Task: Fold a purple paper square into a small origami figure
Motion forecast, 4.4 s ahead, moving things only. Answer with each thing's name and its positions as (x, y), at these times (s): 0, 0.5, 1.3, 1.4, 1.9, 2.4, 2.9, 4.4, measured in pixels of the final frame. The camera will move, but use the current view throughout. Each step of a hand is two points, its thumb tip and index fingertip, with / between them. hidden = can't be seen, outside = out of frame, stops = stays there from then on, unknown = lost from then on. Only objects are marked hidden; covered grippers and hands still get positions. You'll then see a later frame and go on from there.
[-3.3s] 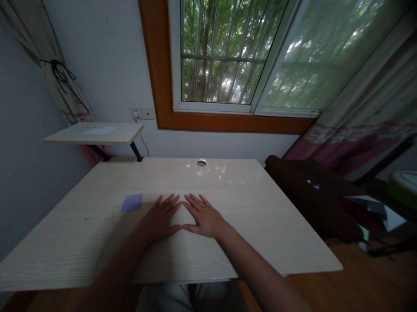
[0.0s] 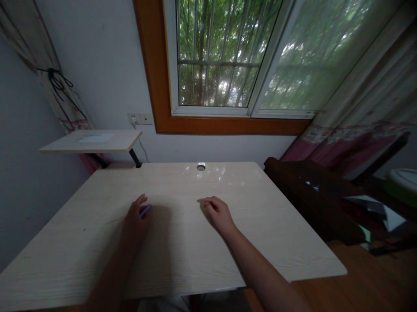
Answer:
purple paper: (145, 211) (162, 200) (187, 195) (186, 196) (189, 188) (191, 187) (189, 183) (190, 189)
left hand: (148, 211)/(144, 194) (165, 197)/(161, 190) (184, 191)/(184, 184) (184, 191)/(183, 184) (181, 187)/(180, 182) (181, 191)/(182, 188) (182, 188)/(181, 187) (185, 193)/(183, 190)
right hand: (207, 204)/(201, 202) (200, 201)/(195, 198) (196, 187)/(193, 185) (196, 187)/(193, 185) (199, 184)/(198, 181) (201, 183)/(200, 180) (200, 183)/(198, 180) (194, 188)/(196, 189)

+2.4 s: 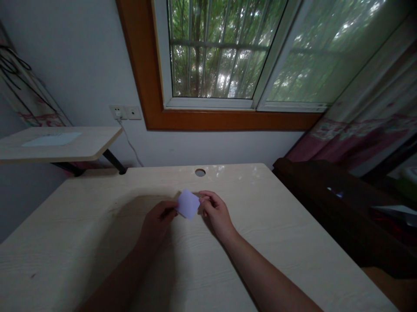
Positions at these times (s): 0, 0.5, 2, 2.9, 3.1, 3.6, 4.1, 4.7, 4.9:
purple paper: (188, 204) (186, 199) (187, 207) (186, 214) stops
right hand: (201, 199)/(200, 194) (201, 201)/(198, 195) (192, 209)/(196, 208) (188, 214)/(190, 218) (188, 213)/(189, 217) (188, 215)/(189, 219) (188, 213)/(189, 217) (190, 212)/(189, 215) (190, 211)/(189, 213)

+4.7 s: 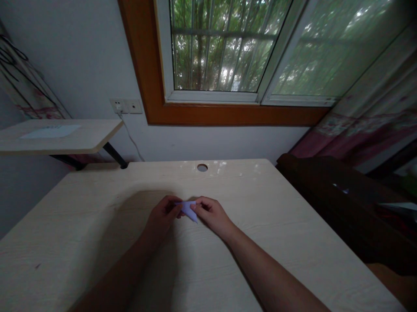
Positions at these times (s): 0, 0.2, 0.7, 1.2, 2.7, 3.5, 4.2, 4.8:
right hand: (192, 206)/(191, 209) (192, 205)/(191, 207) (194, 203)/(193, 206) (195, 201)/(195, 205) (196, 200)/(195, 204) (195, 200)/(193, 201) (195, 201)/(193, 200) (193, 204)/(190, 196)

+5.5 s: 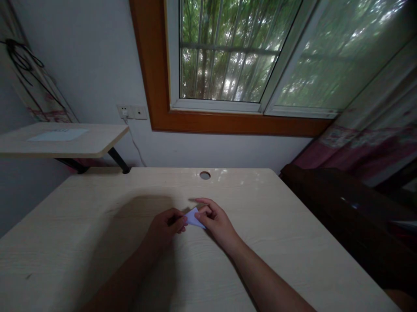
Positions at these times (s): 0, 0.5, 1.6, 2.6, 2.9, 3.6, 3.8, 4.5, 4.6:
purple paper: (193, 218) (190, 211) (193, 218) (192, 231) (191, 235) (192, 222) (194, 223) stops
left hand: (186, 218)/(185, 222) (185, 215)/(185, 218) (189, 221)/(192, 212) (190, 222)/(190, 224) (189, 223)/(188, 228) (186, 218)/(185, 224) (188, 221)/(187, 226) (189, 223)/(189, 219) (189, 224)/(188, 219)
right hand: (196, 215)/(196, 201) (198, 213)/(200, 207) (196, 215)/(197, 216) (196, 221)/(195, 224) (194, 224)/(193, 226) (195, 222)/(196, 204) (196, 220)/(197, 205) stops

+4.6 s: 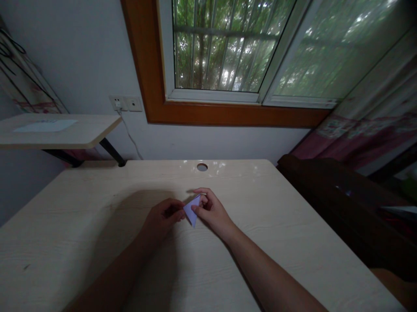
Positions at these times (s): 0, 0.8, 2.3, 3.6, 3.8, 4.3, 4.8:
purple paper: (191, 211) (191, 216) (189, 213) (188, 207) (187, 205) (187, 203) (183, 199)
left hand: (184, 212)/(184, 208) (185, 213)/(183, 219) (183, 211)/(180, 217) (182, 208)/(180, 214) (181, 206)/(179, 212) (181, 206)/(180, 212) (176, 202)/(176, 207)
right hand: (192, 208)/(194, 192) (192, 207)/(193, 192) (204, 192)/(209, 182) (189, 209)/(193, 190) (193, 203)/(198, 188) (188, 211)/(192, 190) (192, 204)/(196, 188)

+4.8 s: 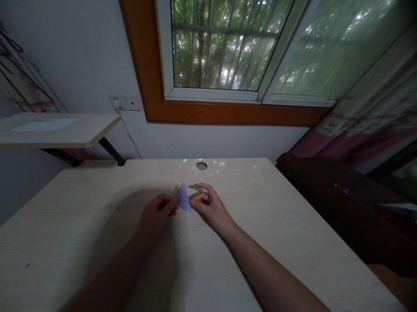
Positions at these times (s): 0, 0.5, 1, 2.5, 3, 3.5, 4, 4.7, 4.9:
purple paper: (182, 198) (182, 196) (180, 195) (190, 215) stops
left hand: (176, 200)/(176, 205) (176, 200)/(176, 205) (173, 198)/(173, 203) (186, 215)/(182, 222) stops
right hand: (192, 202)/(196, 187) (188, 208)/(190, 191) (192, 202)/(192, 190) (197, 198)/(196, 198) (188, 208)/(188, 209) (193, 200)/(192, 204) (200, 192)/(198, 200) (193, 201)/(191, 204) (200, 193)/(197, 197)

